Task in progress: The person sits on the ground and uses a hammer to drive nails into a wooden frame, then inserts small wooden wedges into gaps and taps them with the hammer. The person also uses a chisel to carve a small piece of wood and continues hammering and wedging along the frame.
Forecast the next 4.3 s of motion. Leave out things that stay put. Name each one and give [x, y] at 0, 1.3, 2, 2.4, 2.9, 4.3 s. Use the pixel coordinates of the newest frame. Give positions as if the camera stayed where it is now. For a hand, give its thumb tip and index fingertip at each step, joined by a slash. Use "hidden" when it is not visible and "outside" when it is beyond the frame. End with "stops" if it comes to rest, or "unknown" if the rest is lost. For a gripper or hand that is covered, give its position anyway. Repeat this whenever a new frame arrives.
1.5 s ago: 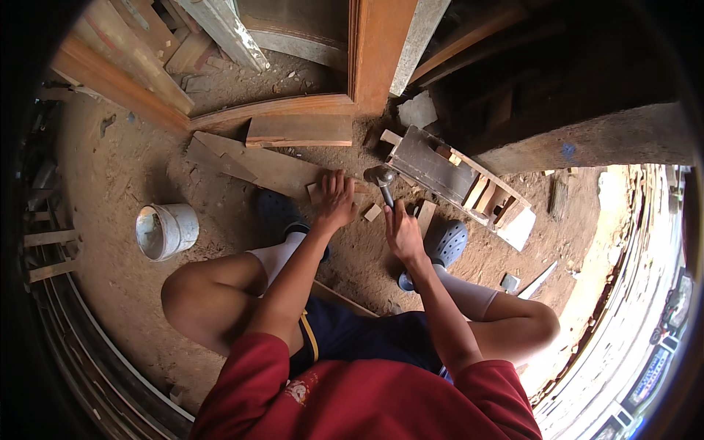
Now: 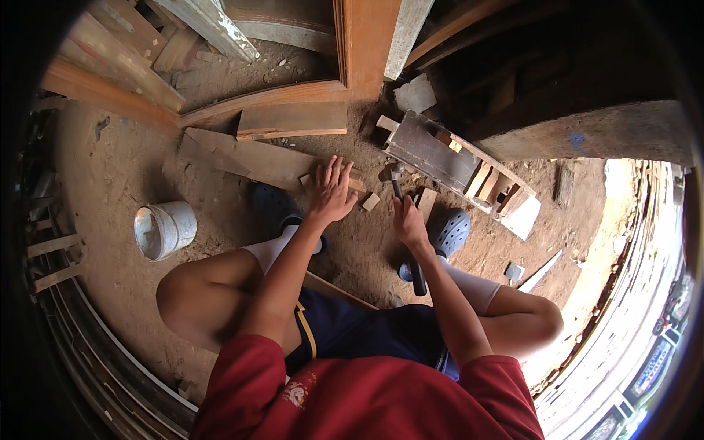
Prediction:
hammer with black handle: [405, 220] [395, 215] [386, 219] [396, 214] [406, 214] [399, 220]
left hand: [355, 195]/[349, 164] [352, 186]/[343, 183] [351, 186]/[341, 181] [354, 182]/[335, 164] [355, 175]/[345, 160] [340, 185]/[347, 169]
right hand: [395, 201]/[402, 206] [385, 196]/[393, 200] [374, 198]/[380, 203] [389, 191]/[393, 200] [399, 186]/[401, 200] [388, 198]/[394, 207]

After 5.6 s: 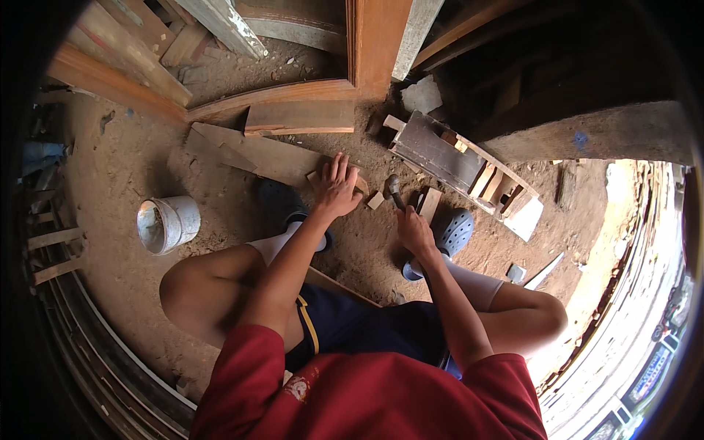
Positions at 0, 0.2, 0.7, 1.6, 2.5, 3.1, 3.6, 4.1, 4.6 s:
hammer with black handle: [408, 223] [409, 216] [407, 216] [387, 216] [390, 223] [401, 218] [403, 216] [406, 218] [395, 220]
short wood piece with protruding nail: [352, 180] [353, 180] [352, 180] [353, 178] [352, 179] [354, 164] [360, 178] [348, 186] [348, 194]
left hand: [355, 191]/[354, 168] [352, 188]/[355, 166] [351, 192]/[354, 173] [360, 190]/[350, 179] [359, 190]/[350, 179] [363, 169]/[347, 152] [366, 178]/[350, 156] [350, 171]/[345, 168] [352, 181]/[343, 178]
right hand: [398, 208]/[406, 214] [398, 199]/[405, 204] [396, 196]/[402, 202] [377, 205]/[386, 208] [381, 204]/[389, 211] [392, 196]/[398, 204] [395, 195]/[399, 202] [398, 195]/[402, 203] [386, 210]/[393, 216]

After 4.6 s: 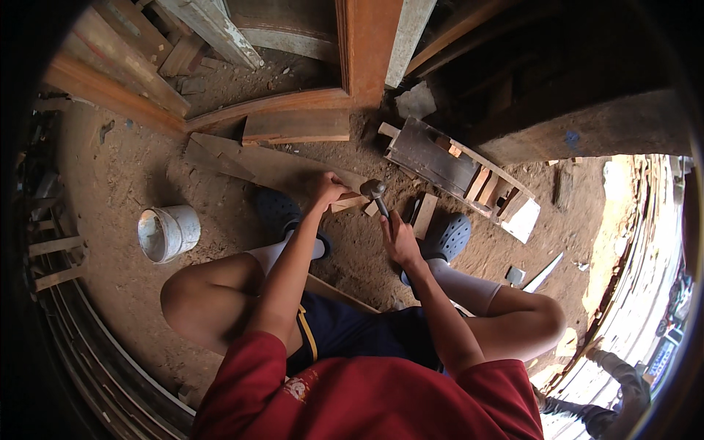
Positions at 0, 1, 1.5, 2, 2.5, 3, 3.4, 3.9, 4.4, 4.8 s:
hammer with black handle: [393, 228] [391, 223] [395, 218] [391, 208] [397, 205] [403, 217] [406, 230] [409, 230] [406, 231] [403, 217]
short wood piece with protruding nail: [347, 202] [345, 188] [348, 190] [346, 193] [347, 193] [349, 198] [349, 196] [346, 198] [343, 209] [345, 183]
left hand: [350, 190]/[341, 187] [347, 165]/[341, 174] [347, 174]/[343, 180] [346, 175]/[342, 180] [347, 175]/[342, 181] [348, 175]/[343, 181] [352, 173]/[342, 178] [348, 192]/[324, 175] [341, 214]/[335, 194] [345, 193]/[337, 181]
right hand: [384, 218]/[391, 223] [381, 215]/[389, 218] [384, 211]/[393, 213] [378, 201]/[388, 202] [384, 198]/[393, 200] [391, 207]/[399, 212] [393, 216]/[401, 222] [396, 210]/[401, 218] [394, 212]/[401, 221] [391, 201]/[397, 204]

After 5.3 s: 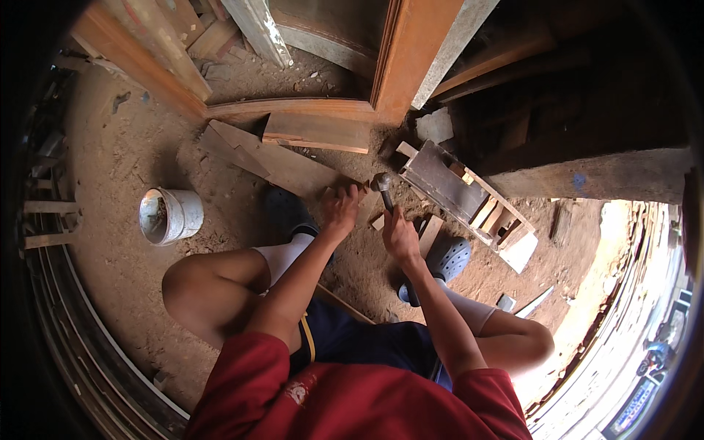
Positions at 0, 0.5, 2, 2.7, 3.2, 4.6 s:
hammer with black handle: [395, 222] [396, 222] [384, 264] [366, 202] stops
short wood piece with protruding nail: [355, 190] [355, 189] [431, 229] [431, 233] [432, 234] [424, 230]
left hand: [352, 198]/[351, 191] [351, 195]/[348, 187] [427, 249]/[420, 204] [416, 255]/[406, 211] [417, 247]/[408, 210] [420, 254]/[410, 208]
right hand: [385, 211]/[394, 212] [390, 205]/[396, 209] [391, 197]/[395, 190] [418, 316]/[479, 247] [410, 285]/[465, 243] [472, 224]/[472, 222]

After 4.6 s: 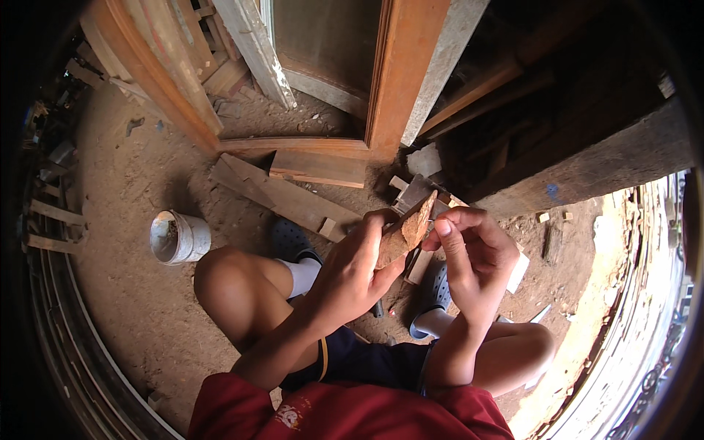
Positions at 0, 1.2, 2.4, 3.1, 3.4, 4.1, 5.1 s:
short wood piece with protruding nail: [403, 233] [407, 234] [409, 226] [411, 225] [407, 230] [433, 180] [439, 160]
left hand: [403, 257]/[392, 218] [403, 260]/[386, 222] [405, 253]/[388, 227] [416, 254]/[403, 224] [413, 252]/[402, 216] [411, 195]/[405, 171] [434, 175]/[422, 158]
right hand: [440, 223]/[440, 222] [453, 219]/[453, 208] [452, 212]/[445, 202] [445, 216]/[446, 200] [453, 222]/[447, 207] [460, 190]/[458, 182] [463, 172]/[468, 168]

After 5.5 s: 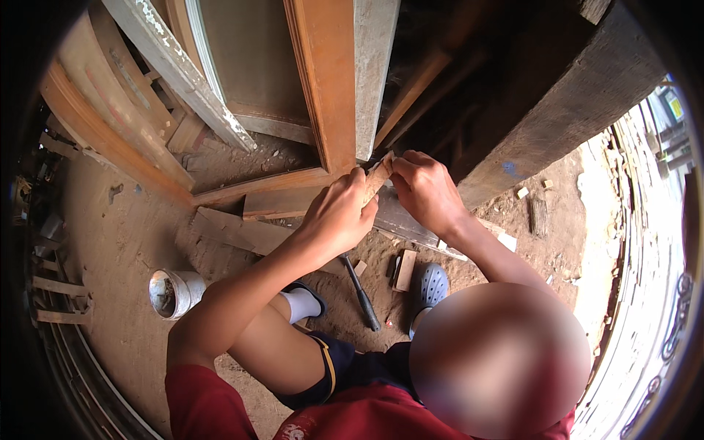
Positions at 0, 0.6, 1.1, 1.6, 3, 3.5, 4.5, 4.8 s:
short wood piece with protruding nail: [376, 177] [367, 181] [362, 175] [360, 169] [351, 172] [341, 162] [335, 169] [343, 175]
left hand: [373, 197]/[359, 182] [371, 195]/[361, 176] [361, 192]/[351, 159] [356, 188]/[350, 157] [363, 188]/[364, 170] [353, 179]/[354, 162] [349, 192]/[349, 173] [362, 206]/[358, 181]
right hand: [401, 178]/[398, 173] [396, 174]/[392, 181] [392, 180]/[389, 178] [386, 176]/[381, 169] [518, 246]/[517, 241] [423, 392]/[430, 387] [427, 385]/[436, 386] [421, 377]/[422, 369]

